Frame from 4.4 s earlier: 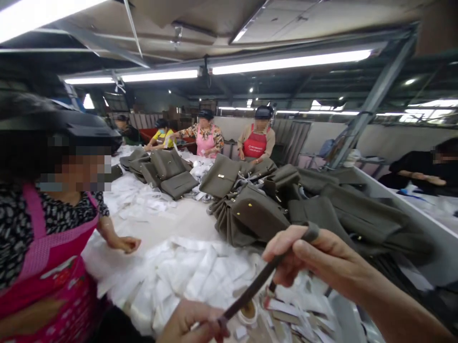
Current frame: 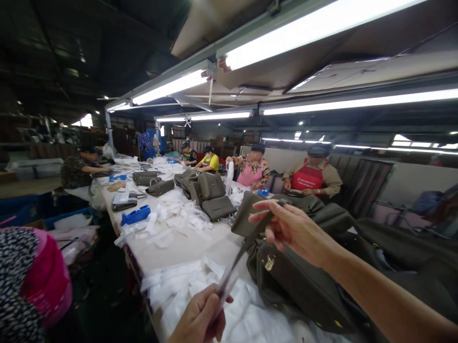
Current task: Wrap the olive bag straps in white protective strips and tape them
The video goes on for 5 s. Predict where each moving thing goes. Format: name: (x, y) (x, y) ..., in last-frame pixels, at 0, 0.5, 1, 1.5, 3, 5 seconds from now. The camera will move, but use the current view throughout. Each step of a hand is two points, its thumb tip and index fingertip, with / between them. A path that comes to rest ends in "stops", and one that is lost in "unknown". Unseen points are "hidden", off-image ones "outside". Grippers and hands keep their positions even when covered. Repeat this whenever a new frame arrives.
olive bag strap with gold clasps: (242, 250) (249, 260) (252, 262) (241, 276) (238, 294) hidden
white translucent protective sleeve: (228, 278) (238, 293) (229, 291) (224, 311) (232, 315) hidden
left hand: (219, 290)/(231, 305) (234, 289)/(244, 310) (227, 293)/(218, 319) (239, 266)/(236, 287) (247, 273)/(246, 290) (172, 320)/(180, 302)
right hand: (262, 204)/(252, 209) (248, 232)/(244, 254) (265, 210)/(255, 212) (238, 245)/(222, 250) (239, 268)/(235, 269) unknown

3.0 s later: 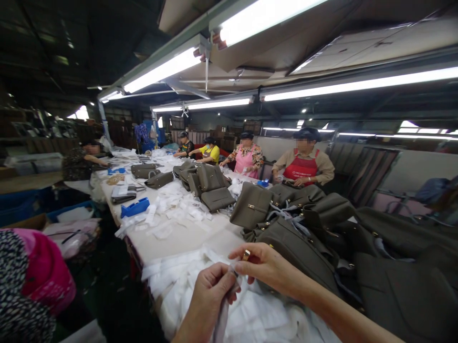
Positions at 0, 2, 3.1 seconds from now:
olive bag strap with gold clasps: (230, 291) hidden (245, 317)
white translucent protective sleeve: (223, 313) hidden (242, 312)
left hand: (240, 270)/(239, 286) (166, 312)/(176, 294) (231, 300)/(238, 293)

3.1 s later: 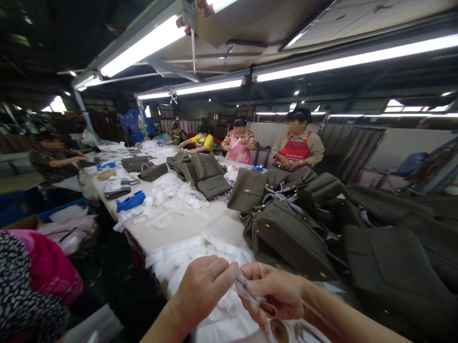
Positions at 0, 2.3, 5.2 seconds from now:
olive bag strap with gold clasps: (247, 291) (258, 248) (228, 264)
white translucent protective sleeve: (244, 287) (262, 243) (229, 259)
right hand: (249, 286)/(243, 300) (335, 199)/(352, 225) (228, 247)/(220, 248)

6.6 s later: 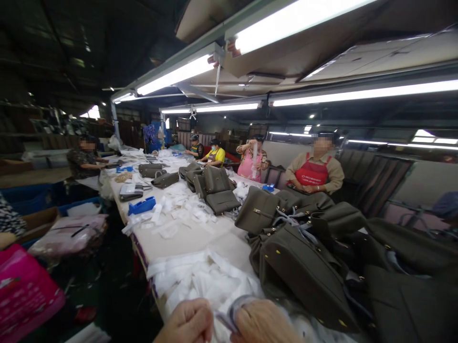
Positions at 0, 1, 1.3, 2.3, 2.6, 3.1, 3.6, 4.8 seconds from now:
olive bag strap with gold clasps: (235, 310) (245, 288) (242, 326) (262, 297) (263, 275) (248, 321) outside hidden
white translucent protective sleeve: (233, 312) (247, 278) (242, 326) (260, 293) (264, 270) (243, 316) (249, 338) hidden
left hand: (208, 299)/(204, 333) (244, 323)/(244, 342) (230, 312)/(230, 330) (251, 294)/(254, 278) (258, 307)/(259, 324) (248, 319)/(249, 326) (246, 331)/(242, 334) unknown
right hand: (226, 338)/(237, 333) (243, 295)/(244, 301) (244, 341)/outside (274, 267)/(268, 296) (277, 259)/(259, 271) outside outside/(227, 342) unknown

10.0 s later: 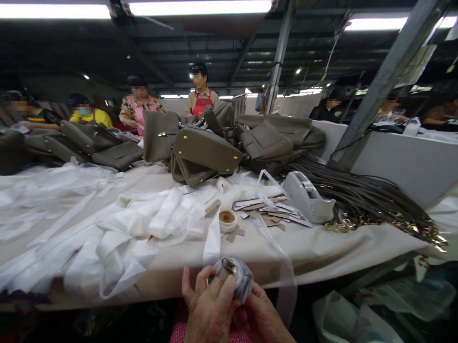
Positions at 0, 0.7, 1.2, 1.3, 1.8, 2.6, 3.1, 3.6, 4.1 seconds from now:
olive bag strap with gold clasps: (235, 278) (229, 273) (227, 280) (231, 285) (234, 335) outside outside outside outside
white translucent protective sleeve: (239, 280) (232, 273) (229, 278) (233, 283) (234, 335) outside outside outside outside
small cardboard strip: hidden hidden (234, 305) (237, 314) outside outside hidden hidden hidden
left hand: (235, 295)/(239, 277) (219, 287)/(222, 267) (220, 290)/(223, 283) (223, 293)/(226, 291) (232, 335)/outside outside outside outside outside
right hand: (236, 285)/(232, 296) (236, 285)/(224, 291) (227, 313)/(214, 287) outside/(222, 290) outside outside outside outside outside

